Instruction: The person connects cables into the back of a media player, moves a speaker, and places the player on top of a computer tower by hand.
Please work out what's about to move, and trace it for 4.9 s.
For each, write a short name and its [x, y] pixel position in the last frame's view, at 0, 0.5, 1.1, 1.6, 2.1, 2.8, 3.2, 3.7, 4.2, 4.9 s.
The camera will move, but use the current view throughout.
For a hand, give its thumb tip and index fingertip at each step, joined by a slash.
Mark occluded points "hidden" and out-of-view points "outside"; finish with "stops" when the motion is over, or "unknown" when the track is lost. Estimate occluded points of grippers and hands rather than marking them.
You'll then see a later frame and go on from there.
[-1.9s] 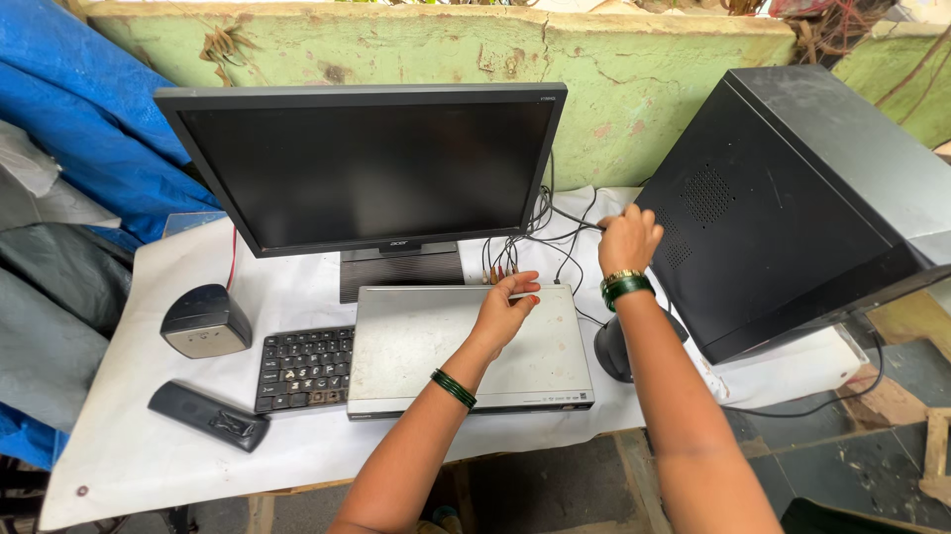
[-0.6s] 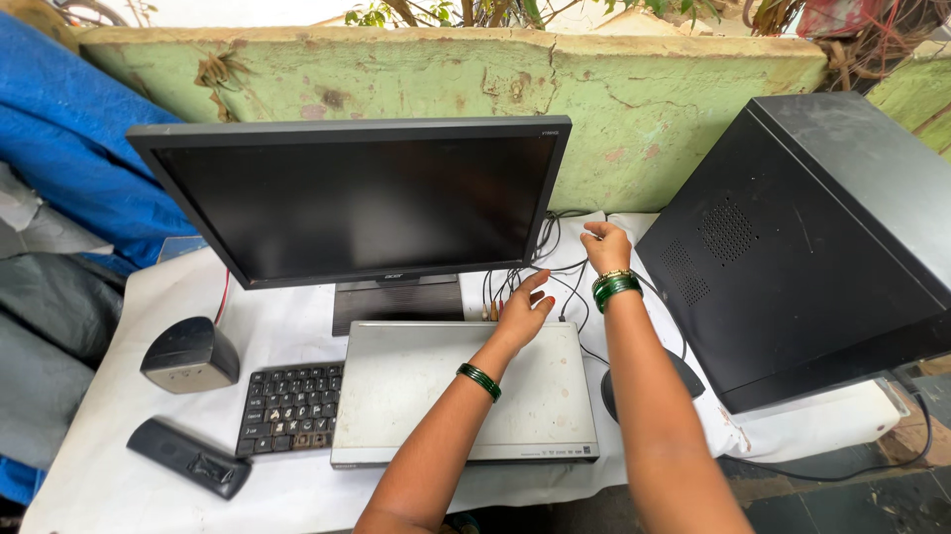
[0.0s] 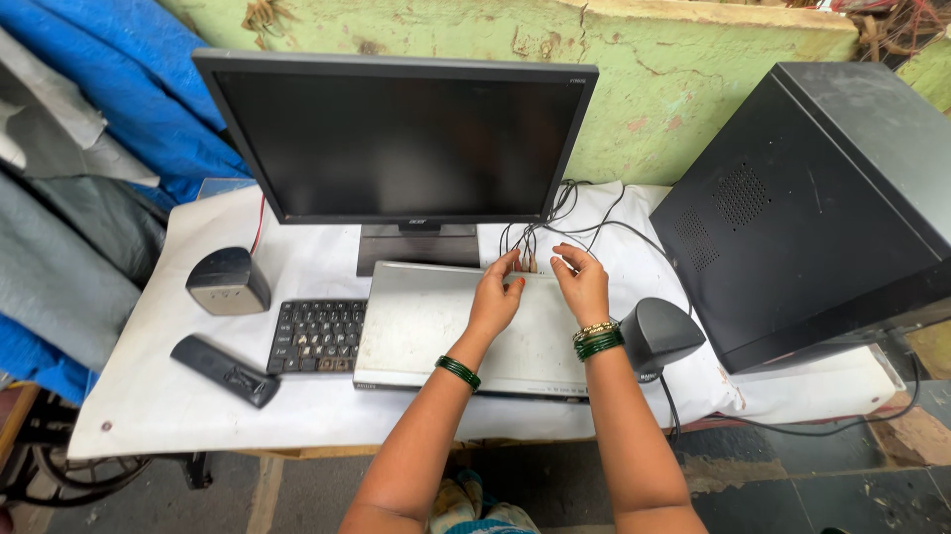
silver media player: [473, 329] [473, 329] [473, 329] [468, 323] [470, 325] [426, 327] [423, 331] [426, 332] [431, 336] [437, 345]
left hand: [520, 279]/[517, 249] [455, 312]/[450, 282] [409, 339]/[384, 315] [407, 342]/[363, 310] [411, 348]/[378, 312] [359, 358]/[325, 324] [356, 360]/[315, 326] [361, 356]/[296, 325] [366, 363]/[316, 336] [409, 354]/[378, 316]
right hand: [555, 260]/[556, 250] [512, 324]/[516, 307] [510, 344]/[528, 322] [511, 355]/[568, 327] [523, 356]/[575, 328] [486, 355]/[534, 324] [479, 358]/[528, 328] [480, 358]/[539, 319] [489, 362]/[547, 323] [485, 359]/[534, 319]

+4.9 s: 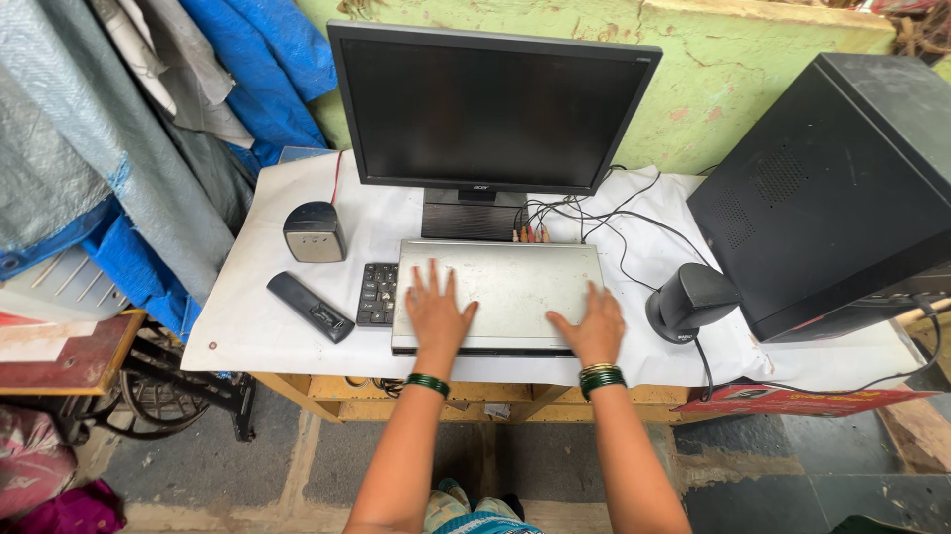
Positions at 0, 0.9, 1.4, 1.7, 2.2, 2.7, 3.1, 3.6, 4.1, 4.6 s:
black round-based speaker: [689, 301] [689, 301] [689, 301] [689, 301] [689, 301] [689, 301] [687, 301] [684, 303] [677, 307] [664, 313]
left hand: [479, 302]/[452, 268] [506, 297]/[490, 267] [507, 297]/[491, 267] [506, 299]/[490, 268] [506, 299]/[490, 270] [605, 325]/[590, 277] [693, 340]/[676, 274] [674, 323]/[683, 268] [663, 338]/[670, 277] [637, 293]/[608, 279]
right hand: [546, 314]/[593, 281] [541, 306]/[567, 279] [542, 306]/[567, 280] [541, 307]/[566, 280] [542, 308]/[567, 282] [640, 302]/[683, 267] [677, 310]/[759, 276] [671, 314]/[744, 285] [666, 318]/[724, 294] [719, 301]/[697, 302]

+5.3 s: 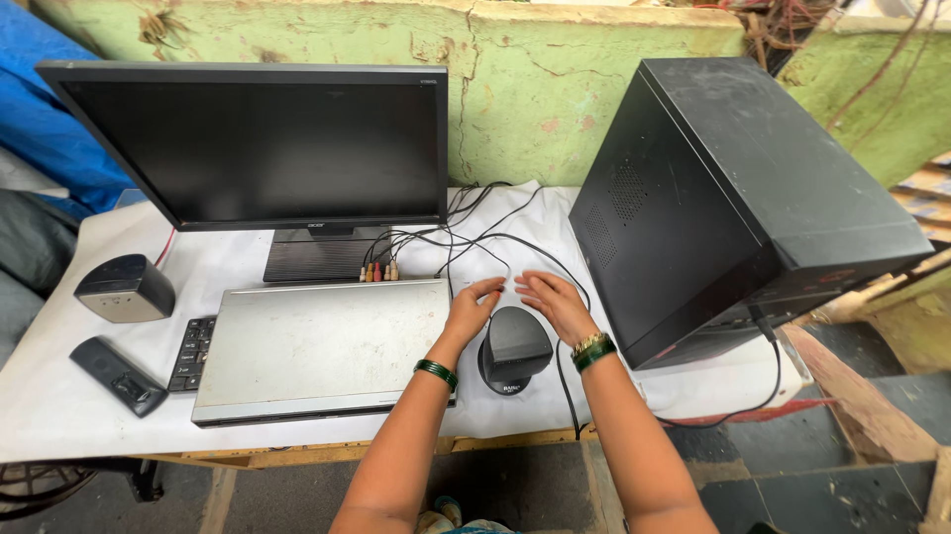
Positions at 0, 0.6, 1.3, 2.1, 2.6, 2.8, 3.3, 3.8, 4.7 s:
black round-based speaker: [514, 349] [514, 349] [514, 349] [514, 349] [514, 349] [514, 349] [514, 349] [533, 339] [536, 339]
thin black cable: [505, 271] [519, 285] [484, 271] [438, 270] [448, 292] [481, 311] stops
left hand: [497, 293]/[502, 279] [495, 292]/[503, 280] [476, 255]/[483, 253] [430, 255]/[430, 248] [456, 267]/[436, 249] [474, 277]/[449, 247] [525, 371]/[490, 300] [539, 374]/[510, 306] [533, 387]/[514, 336]
right hand: [537, 280]/[525, 275] [526, 261]/[517, 266] [506, 272]/[500, 273] [466, 244]/[457, 241] [494, 256]/[481, 248] [517, 271]/[502, 261] [542, 351]/[534, 309] [543, 361]/[548, 311] [558, 375]/[567, 368]

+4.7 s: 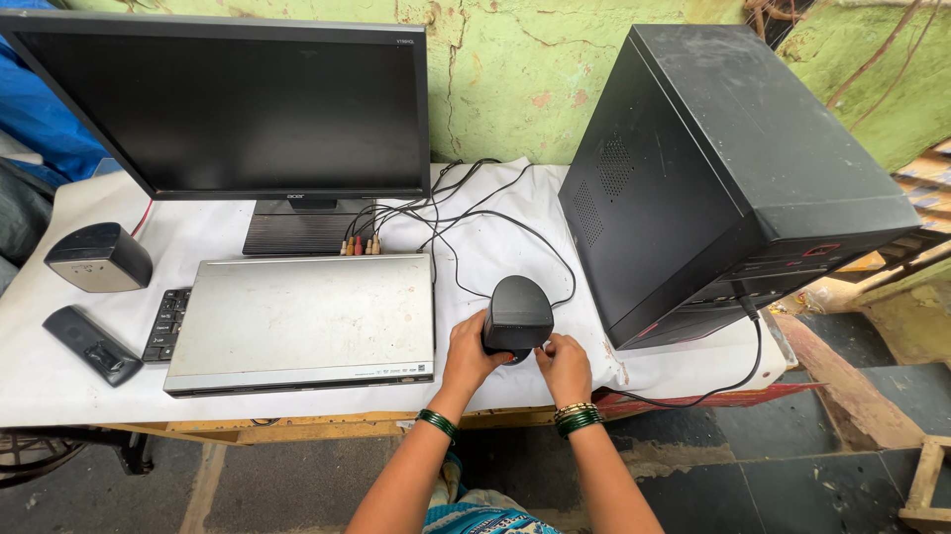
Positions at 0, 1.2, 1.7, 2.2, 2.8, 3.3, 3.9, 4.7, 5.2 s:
black round-based speaker: [517, 316] [530, 316] stops
thin black cable: [459, 283] [459, 283] [459, 283] [459, 283] [459, 283] [459, 283] [459, 283] [433, 238] [445, 244]
left hand: [511, 362]/[493, 310] [517, 371]/[498, 311] [525, 369]/[504, 309] [517, 369]/[503, 315] [469, 384]/[467, 334] [337, 335]/[323, 297] [356, 290]/[342, 254] [405, 268]/[396, 236] [408, 258]/[404, 237]
right hand: [538, 352]/[547, 345] [520, 351]/[537, 329] [528, 349]/[542, 328] [527, 351]/[542, 330] [497, 388]/[525, 379] [391, 365]/[411, 344] [404, 301]/[418, 280] [424, 237]/[433, 230] [450, 253]/[454, 250]

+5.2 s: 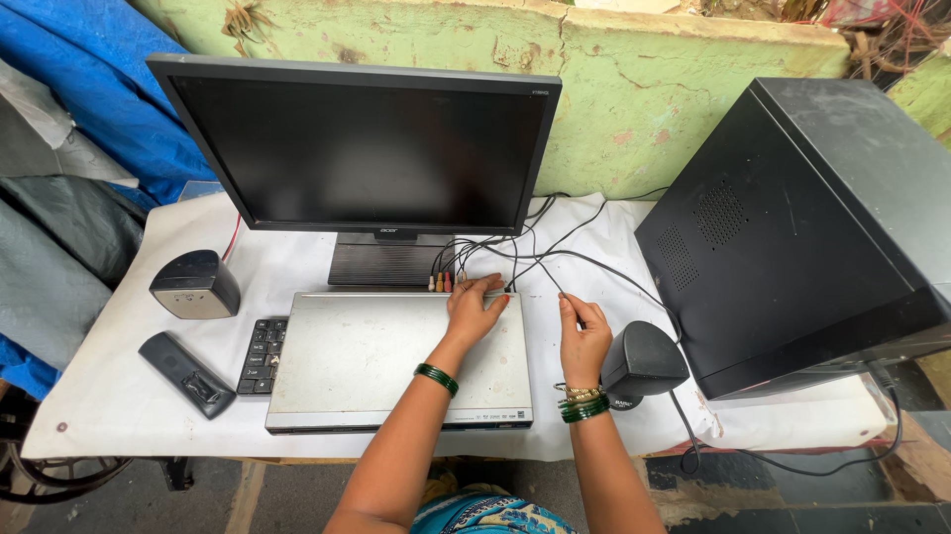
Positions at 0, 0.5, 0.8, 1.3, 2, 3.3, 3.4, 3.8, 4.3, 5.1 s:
black round-based speaker: [642, 363] [642, 363] [642, 363] [642, 363] [642, 363] [642, 363] [642, 363] [642, 363] [635, 361] [600, 269]
thin black cable: [560, 292] [537, 315] [527, 312] [526, 308] [528, 295] [616, 277] [616, 282] [599, 302] [568, 322] [528, 294]
left hand: [506, 297]/[499, 275] [532, 274]/[532, 270] [506, 279]/[505, 270] [452, 294]/[435, 276] [453, 304]/[425, 288] [454, 301]/[433, 276] [481, 293]/[466, 267] [581, 278]/[579, 263] [569, 308]/[560, 294] [527, 283]/[517, 259]
right hand: [562, 300]/[563, 296] [543, 329]/[544, 320] [536, 326]/[535, 318] [528, 315]/[529, 308] [528, 300]/[530, 295] [615, 282]/[618, 284] [613, 288]/[616, 286] [601, 313]/[606, 306] [601, 372]/[702, 355] [587, 282]/[661, 252]

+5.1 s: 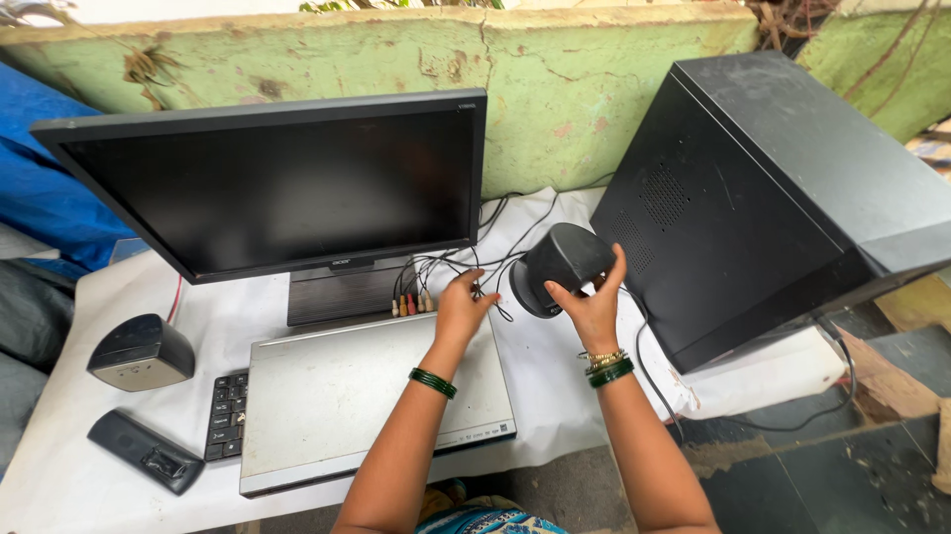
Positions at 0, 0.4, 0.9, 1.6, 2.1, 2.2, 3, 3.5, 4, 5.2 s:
black round-based speaker: [562, 268] [570, 262] [646, 287] [634, 321] [630, 336] [628, 339] [626, 356] [631, 361] [673, 390] [627, 363]
thin black cable: [496, 304] [498, 311] [549, 337] [545, 356] [520, 344] [523, 360] [512, 370] [512, 369] [566, 356] [538, 285]
left hand: [493, 294]/[479, 272] [502, 304]/[488, 287] [534, 322]/[530, 293] [531, 340]/[525, 317] [545, 351]/[554, 319] [555, 365]/[559, 344] [551, 357]/[557, 343] [547, 359]/[559, 344] [550, 364]/[564, 353] [541, 297]/[537, 279]
right hand: [549, 286]/[615, 246] [555, 282]/[621, 239] [613, 302]/[707, 272] [599, 335]/[684, 310] [596, 348]/[680, 325] [593, 353]/[676, 327] [594, 366]/[671, 340] [594, 365]/[673, 340] [628, 389]/[705, 362] [578, 382]/[649, 339]

